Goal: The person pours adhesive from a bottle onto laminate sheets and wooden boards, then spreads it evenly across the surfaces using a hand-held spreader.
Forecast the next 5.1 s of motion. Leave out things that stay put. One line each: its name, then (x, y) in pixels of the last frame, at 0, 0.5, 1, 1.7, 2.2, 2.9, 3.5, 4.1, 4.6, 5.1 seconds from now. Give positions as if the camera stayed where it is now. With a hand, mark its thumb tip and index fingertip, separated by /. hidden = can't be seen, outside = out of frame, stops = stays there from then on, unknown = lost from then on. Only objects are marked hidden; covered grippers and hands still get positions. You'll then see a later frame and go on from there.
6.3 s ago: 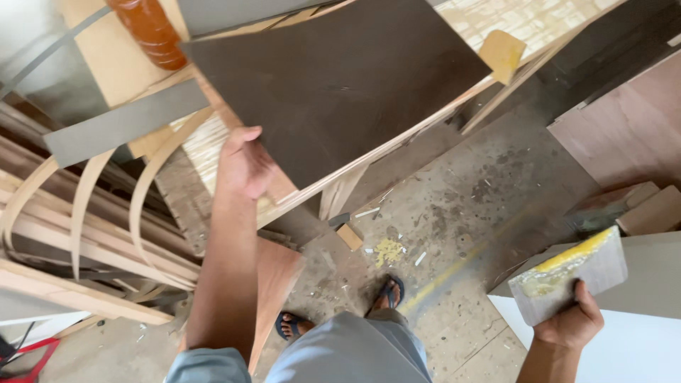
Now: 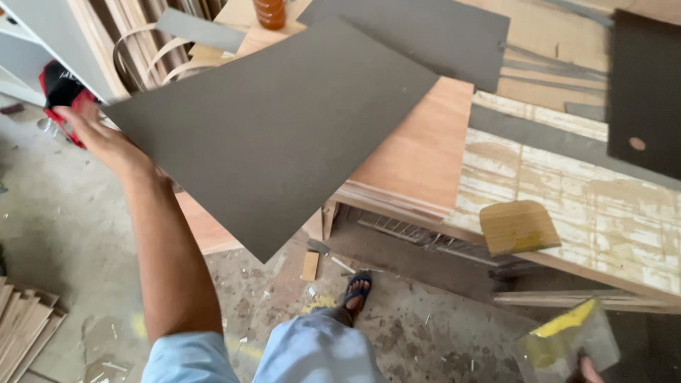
gray laminate sheet: (279, 126) (287, 128) (334, 135) (331, 120) (329, 123) (334, 118) (335, 111) stops
gray glue spreader: hidden (551, 342) (508, 312) (279, 88) (377, 131) (510, 238) (556, 188) (451, 98) stops
left hand: (67, 115)/(106, 87) (161, 119)/(161, 139) (229, 53)/(209, 58) (228, 123)/(213, 101) (233, 121)/(219, 104) (311, 195)/(325, 165) (333, 190)/(335, 170) (356, 198)/(366, 172) (348, 202)/(366, 176) (349, 202)/(366, 177)

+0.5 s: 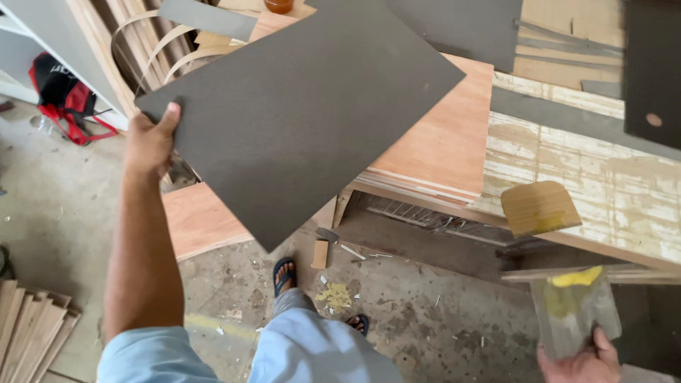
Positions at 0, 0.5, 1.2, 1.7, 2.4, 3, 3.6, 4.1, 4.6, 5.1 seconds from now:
gray laminate sheet: (303, 112) (347, 117) (347, 102) (345, 104) (351, 98) (354, 92) stops
gray glue spreader: (576, 311) (536, 285) (294, 70) (396, 111) (541, 212) (589, 160) (469, 73) (468, 74) (468, 71) (464, 63)
left hand: (179, 108)/(180, 129) (237, 34)/(215, 40) (242, 109)/(224, 87) (248, 107)/(231, 89) (334, 179)/(347, 148) (358, 173)/(359, 152) (381, 180)/(389, 153) (371, 184)/(389, 158) stops
right hand: (598, 334)/(590, 316) (547, 332)/(537, 327) (301, 105)/(308, 118) (399, 150)/(403, 168) (560, 230)/(579, 232) (614, 167)/(613, 163) (469, 96)/(459, 64) (469, 90)/(456, 72) (480, 92)/(464, 74) (490, 85)/(468, 73)

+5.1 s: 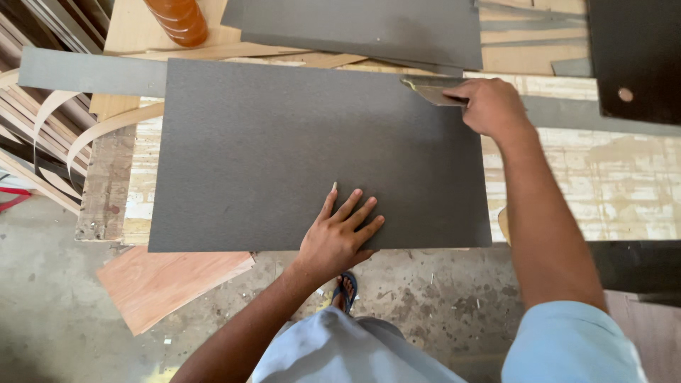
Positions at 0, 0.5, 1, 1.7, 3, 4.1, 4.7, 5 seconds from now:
gray glue spreader: (442, 90) (457, 295) (413, 99) (393, 84) (363, 87) (353, 301) (357, 72) (302, 71)
left hand: (370, 255)/(384, 227) (373, 257)/(383, 224) (373, 235)/(373, 210) (370, 233)/(372, 212) (295, 256)/(294, 222) (294, 254)/(297, 223) (294, 240)/(292, 217) (294, 239)/(290, 214)
right hand: (476, 116)/(447, 102) (491, 300)/(457, 289) (419, 121)/(400, 91) (425, 106)/(402, 89) (365, 106)/(346, 80) (372, 307)/(366, 296) (383, 94)/(386, 84) (326, 93)/(325, 85)

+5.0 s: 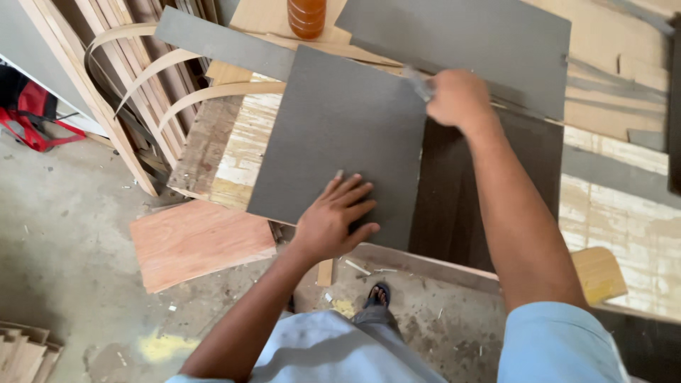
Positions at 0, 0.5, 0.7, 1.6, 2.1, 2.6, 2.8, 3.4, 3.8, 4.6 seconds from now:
gray glue spreader: (419, 85) (553, 139) (596, 157) (458, 161) (595, 219) (457, 204) (437, 209) (564, 252) (606, 268) (429, 270)
left hand: (378, 234)/(378, 211) (364, 185)/(344, 166) (366, 185)/(342, 164) (361, 183)/(340, 162) (360, 184)/(340, 164) (361, 182)/(343, 163) (360, 182)/(343, 164) (362, 184)/(347, 164) (378, 190)/(343, 163) (375, 187)/(342, 162)
right hand: (437, 109)/(434, 102) (590, 152)/(547, 156) (627, 161)/(594, 173) (486, 170)/(447, 183) (625, 224)/(588, 235) (486, 213)/(451, 214) (477, 206)/(444, 203) (610, 259)/(561, 267) (631, 275)/(601, 276) (459, 290)/(440, 279)

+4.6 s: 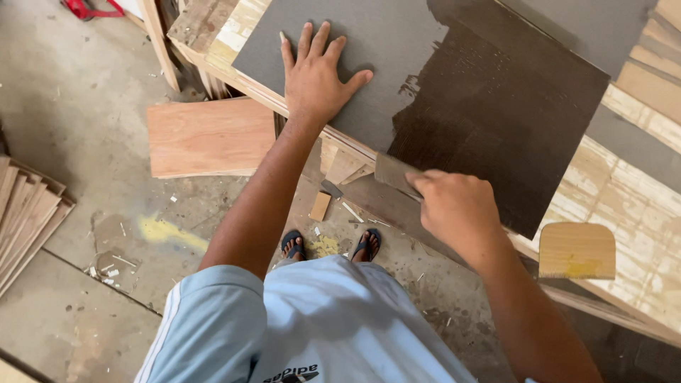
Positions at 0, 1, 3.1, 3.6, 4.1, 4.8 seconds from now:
gray glue spreader: (402, 177) (516, 216) hidden hidden (481, 226) (489, 249)
left hand: (371, 77)/(344, 43) (372, 77)/(343, 44) outside outside outside outside
right hand: (426, 201)/(411, 191) (529, 252)/(489, 219) unknown

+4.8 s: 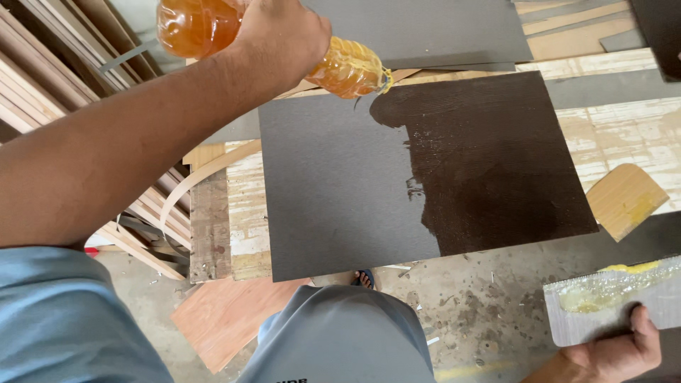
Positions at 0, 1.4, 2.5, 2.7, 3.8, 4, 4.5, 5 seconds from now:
gray glue spreader: (615, 302) (387, 116) (383, 98) (386, 98) (396, 112) (392, 109) (392, 108) (427, 240)
plastic bottle of amber adhesive: (279, 48) (204, 36) (208, 27) (210, 32) (226, 43) stops
left hand: (272, 62)/(298, 42) (188, 66)/(159, 45) (239, 30)/(197, 13) (239, 37)/(196, 17) (332, 194)/(322, 171) (360, 286)/(358, 246) (351, 275)/(354, 245) (353, 277)/(337, 251)
right hand: (649, 307)/(658, 281) (388, 117)/(373, 104) (411, 110)/(391, 98) (408, 109)/(388, 98) (402, 131)/(381, 113) (400, 126)/(376, 107) (413, 123)/(386, 105) (459, 268)/(415, 241)

